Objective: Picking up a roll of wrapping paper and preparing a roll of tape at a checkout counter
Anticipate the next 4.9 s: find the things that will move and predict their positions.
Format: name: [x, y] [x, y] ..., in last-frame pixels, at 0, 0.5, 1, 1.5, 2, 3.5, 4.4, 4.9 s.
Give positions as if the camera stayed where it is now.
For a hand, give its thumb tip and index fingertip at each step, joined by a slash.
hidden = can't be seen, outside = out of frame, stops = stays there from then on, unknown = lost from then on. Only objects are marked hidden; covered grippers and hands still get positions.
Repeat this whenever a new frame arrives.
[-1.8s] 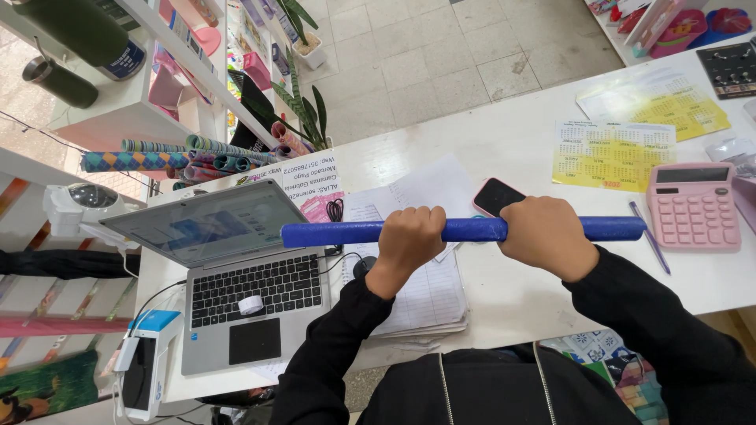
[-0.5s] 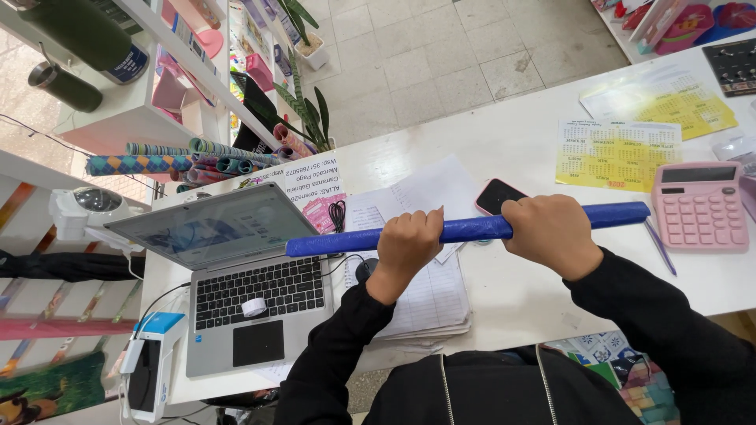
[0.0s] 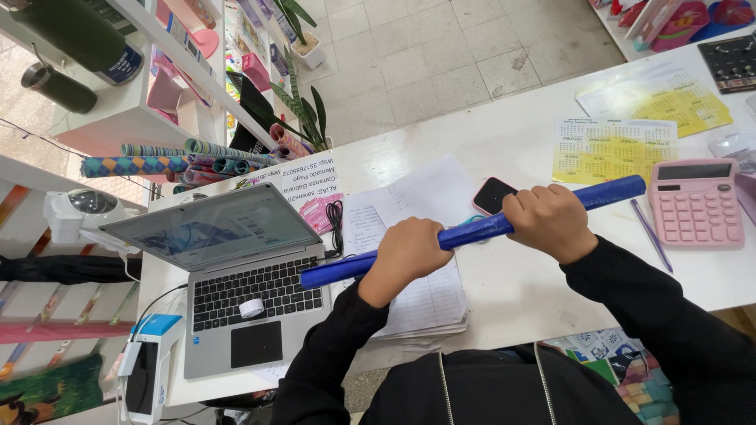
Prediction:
blue wrapping paper roll: [475, 231] [467, 222] [471, 226] [469, 224] [474, 229] [457, 239] [461, 246] [455, 232]
left hand: [440, 252]/[434, 251] [424, 224]/[422, 234] [431, 244]/[426, 240] [431, 233]/[423, 237] [439, 251]/[430, 250] [436, 253]/[431, 255] [445, 255]/[440, 251] [458, 244]/[452, 217]
right hand: [508, 207]/[520, 210] [514, 216]/[522, 213] [511, 204]/[522, 209] [511, 212]/[522, 213] [515, 206]/[517, 205] [490, 220]/[480, 210] [493, 238]/[488, 229] [492, 214]/[489, 198]

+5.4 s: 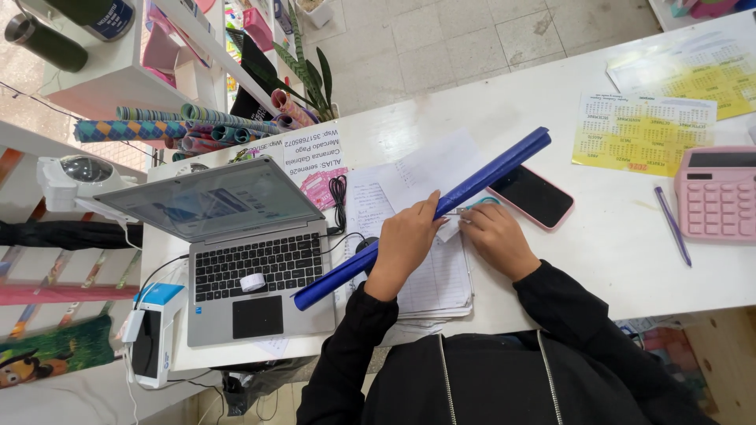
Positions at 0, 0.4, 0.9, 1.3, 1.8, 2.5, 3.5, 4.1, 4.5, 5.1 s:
blue wrapping paper roll: [435, 210] [432, 203] [451, 209] [454, 208] [463, 203] [468, 211] [464, 223] [477, 223] [479, 228] [486, 232]
white strip of tape: [449, 229] [461, 225] [462, 229] [466, 214] [466, 217] [471, 214] [464, 228] [476, 225] [478, 231] [485, 236]
left hand: [444, 220]/[436, 193] [443, 204]/[443, 184] [444, 213]/[445, 205] [440, 213]/[446, 198] [450, 206]/[462, 193] [467, 222]/[464, 196] [464, 230]/[480, 218] [482, 236]/[491, 216] [480, 235]/[501, 224] [479, 235]/[515, 224]
right hand: [466, 226]/[461, 226] [469, 229]/[467, 223] [468, 220]/[458, 190] [476, 220]/[486, 212] [476, 219]/[457, 208] [477, 226]/[492, 219] [480, 230]/[484, 223] [486, 235]/[492, 232] [481, 242]/[487, 236] [477, 245]/[491, 213]

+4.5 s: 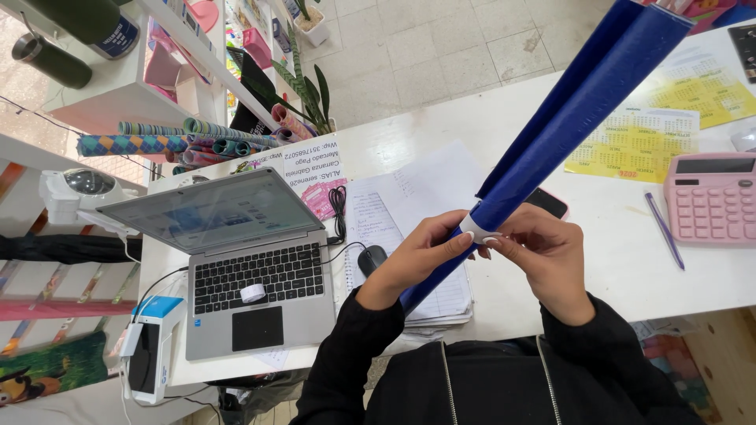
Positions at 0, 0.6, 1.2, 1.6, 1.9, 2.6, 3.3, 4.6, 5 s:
blue wrapping paper roll: [476, 227] [483, 231] [489, 216] [500, 220] [535, 228] [568, 252] [428, 272] [566, 265] [613, 313]
white strip of tape: [475, 230] [481, 235] [488, 216] [500, 220] [535, 228] [566, 253] [426, 275] [566, 266] [612, 316]
left hand: [477, 234]/[496, 224] [476, 235]/[510, 224] [485, 220]/[496, 224] [498, 220]/[503, 238] [536, 231]/[533, 246] [564, 256]/[556, 261] [426, 280]/[420, 288] [563, 277]/[538, 265] [605, 325]/[608, 302]
right hand: [478, 240]/[483, 234] [474, 243]/[487, 212] [484, 218]/[494, 201] [498, 220]/[511, 213] [534, 230]/[546, 222] [558, 257]/[605, 246] [432, 270]/[455, 232] [572, 265]/[567, 254] [626, 317]/[625, 303]

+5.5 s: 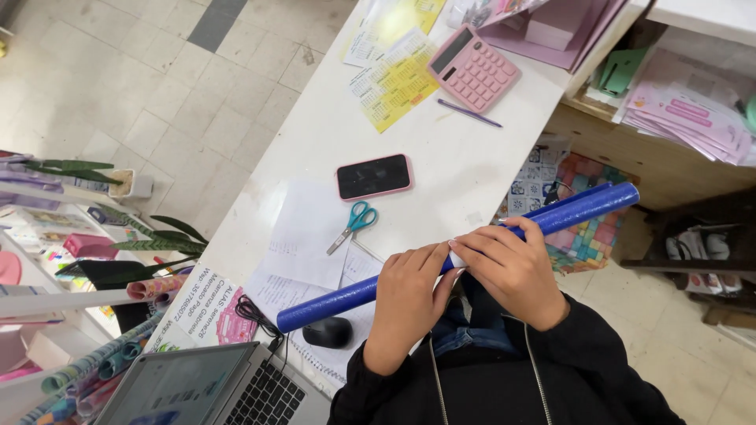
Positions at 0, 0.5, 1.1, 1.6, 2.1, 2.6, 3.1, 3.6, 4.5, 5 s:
blue wrapping paper roll: [456, 256] [380, 218] [329, 188] [350, 173] [348, 172] [348, 171] [340, 166] [352, 172] stops
white strip of tape: [456, 259] [382, 219] [328, 188] [339, 178] [349, 169] [352, 169] [339, 162] [353, 170] stops
smartphone in pink case: [373, 177] [373, 177] [363, 179] [367, 149] [364, 151] [363, 147] [366, 149] [374, 154] stops
left hand: [457, 269]/[450, 247] [382, 227]/[368, 213] [329, 187]/[317, 189] [347, 161]/[345, 166] [350, 170]/[337, 163] [352, 177]/[334, 163] [365, 181]/[339, 158] [414, 205]/[393, 166] [600, 328]/[647, 273] outside
right hand: [461, 251]/[453, 245] [398, 203]/[388, 190] [377, 193]/[370, 159] [372, 170]/[380, 136] [368, 173]/[374, 136] [367, 176]/[371, 123] [374, 183]/[375, 125] [411, 192]/[399, 160] [611, 326]/[685, 296] outside

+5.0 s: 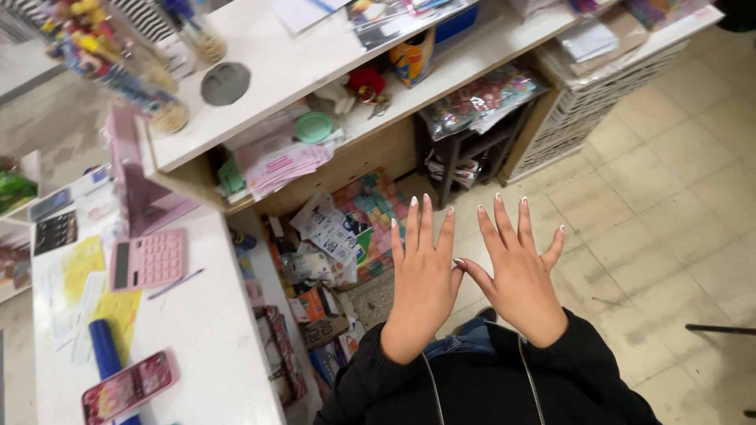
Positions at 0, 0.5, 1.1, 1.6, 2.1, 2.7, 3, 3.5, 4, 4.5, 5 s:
left hand: [459, 269]/[451, 213] [574, 229]/[584, 168] [422, 263]/[391, 212] [288, 353]/[233, 328] [239, 363]/[174, 365] [226, 379]/[171, 410] [249, 422]/outside outside outside outside outside
right hand: [458, 261]/[480, 214] [574, 217]/[600, 173] [419, 254]/[416, 203] [272, 353]/[251, 310] [217, 367]/[184, 340] [208, 393]/[167, 387] outside outside outside outside outside

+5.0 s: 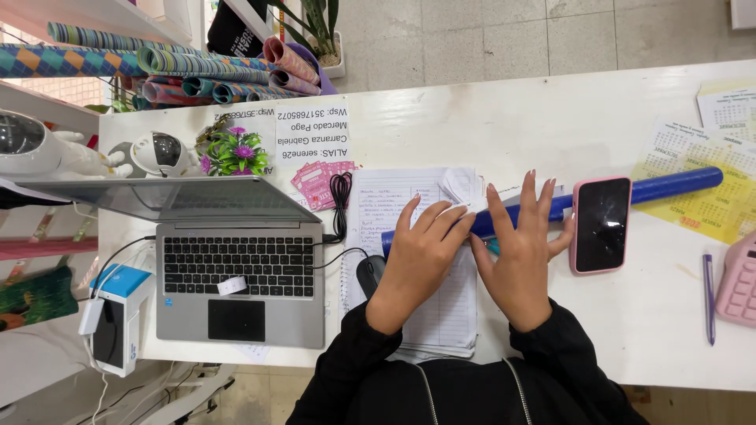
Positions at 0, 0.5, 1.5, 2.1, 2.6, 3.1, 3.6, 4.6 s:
pink calculator: [739, 281] [739, 281] [739, 281] [739, 281] outside [744, 262] outside outside
white sheet of paper: [508, 198] [464, 187] stops
left hand: [462, 232]/[473, 216] [424, 290]/[426, 267] [351, 351]/[345, 313] [610, 364]/[683, 335] [738, 329]/outside [723, 311]/outside outside outside
right hand: [473, 235]/[487, 189] [431, 293]/[422, 243] [352, 352]/[353, 307] [609, 359]/[687, 333] [744, 314]/outside [699, 307]/[747, 247] outside outside

